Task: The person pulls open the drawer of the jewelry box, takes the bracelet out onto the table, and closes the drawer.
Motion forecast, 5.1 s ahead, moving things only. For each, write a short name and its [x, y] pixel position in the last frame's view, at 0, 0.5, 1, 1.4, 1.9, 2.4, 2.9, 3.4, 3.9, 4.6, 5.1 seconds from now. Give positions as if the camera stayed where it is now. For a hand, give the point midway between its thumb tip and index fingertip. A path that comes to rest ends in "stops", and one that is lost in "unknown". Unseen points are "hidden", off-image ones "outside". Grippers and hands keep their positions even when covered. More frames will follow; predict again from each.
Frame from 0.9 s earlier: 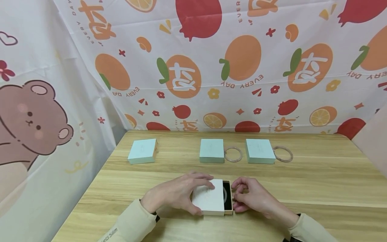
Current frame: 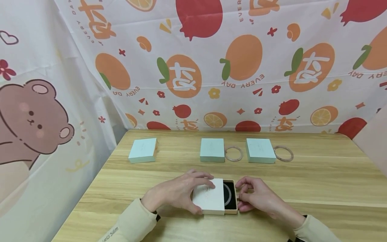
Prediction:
black-lined box drawer: [230, 197] [232, 197] [233, 196] [234, 197] [236, 197] stops
grayish translucent bracelet: [227, 194] [227, 194] [227, 194] [227, 194] [227, 194] [227, 194] [227, 194] [227, 194] [227, 194] [227, 194] [236, 197]
right hand: [227, 194] [230, 194] [233, 194] [235, 194] [239, 195] [241, 195] [243, 195] [246, 194] [245, 189] [239, 186] [231, 190]

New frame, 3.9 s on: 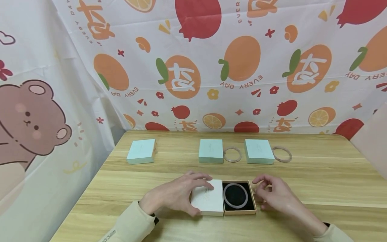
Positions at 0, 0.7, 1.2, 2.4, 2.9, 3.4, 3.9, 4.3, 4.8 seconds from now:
grayish translucent bracelet: [236, 196] [236, 196] [235, 196] [238, 194] [238, 188] [230, 171] [216, 163] [208, 160] [201, 161]
right hand: [244, 190] [238, 186] [230, 191] [233, 186] [233, 180] [227, 165] [212, 157] [203, 154] [192, 155]

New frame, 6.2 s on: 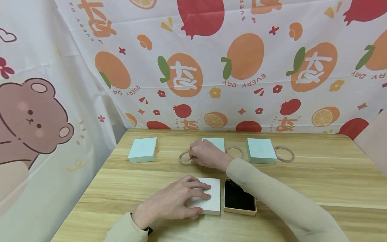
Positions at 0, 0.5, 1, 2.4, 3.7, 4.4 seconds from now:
black-lined box drawer: [239, 198] [239, 198] [239, 198] [239, 198] [237, 196] [235, 191]
right hand: [181, 161] [182, 162] [183, 163] [220, 171] [242, 194] [240, 189]

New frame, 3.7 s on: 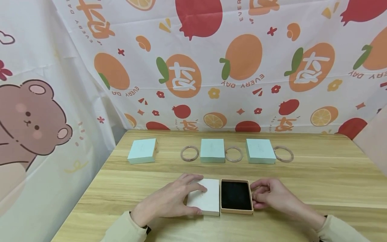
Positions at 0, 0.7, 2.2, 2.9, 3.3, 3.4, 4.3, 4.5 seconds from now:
black-lined box drawer: [236, 196] [234, 191] [231, 192] [227, 192] stops
right hand: [241, 194] [239, 190] [233, 188] [226, 187] [224, 187] [223, 187] [220, 187] [220, 187]

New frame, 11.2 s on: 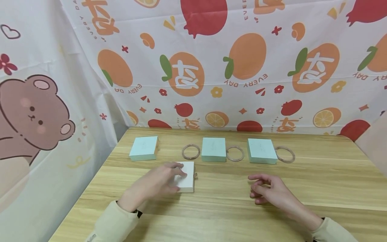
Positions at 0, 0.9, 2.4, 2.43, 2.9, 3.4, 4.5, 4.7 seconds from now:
white jewelry box: [181, 177] [168, 164] [168, 150] stops
mint green jewelry box: [144, 148] [144, 148] [144, 148] [144, 148] [144, 148] [138, 158] [145, 182] [146, 181]
left hand: [170, 184] [163, 171] [165, 155] [165, 155] [154, 147] [134, 159] [145, 182] [144, 182]

